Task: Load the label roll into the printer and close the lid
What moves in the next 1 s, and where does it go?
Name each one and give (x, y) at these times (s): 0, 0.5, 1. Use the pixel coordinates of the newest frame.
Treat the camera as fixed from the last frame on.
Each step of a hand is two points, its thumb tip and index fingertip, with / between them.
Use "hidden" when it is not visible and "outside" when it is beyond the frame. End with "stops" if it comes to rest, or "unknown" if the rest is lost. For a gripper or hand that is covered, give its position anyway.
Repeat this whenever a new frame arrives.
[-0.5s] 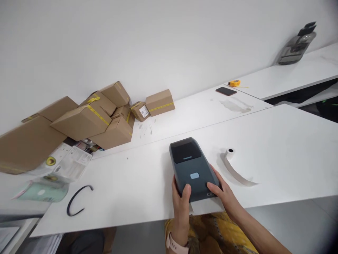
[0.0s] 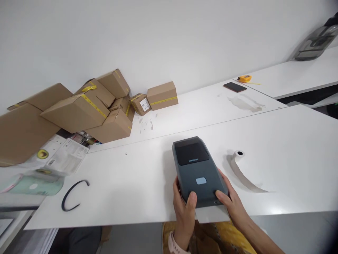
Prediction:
left hand: (190, 188)/(179, 174) (213, 213)/(211, 212) (214, 224)/(212, 219)
right hand: (217, 188)/(215, 167) (243, 193)/(218, 176) (221, 200)/(210, 189)

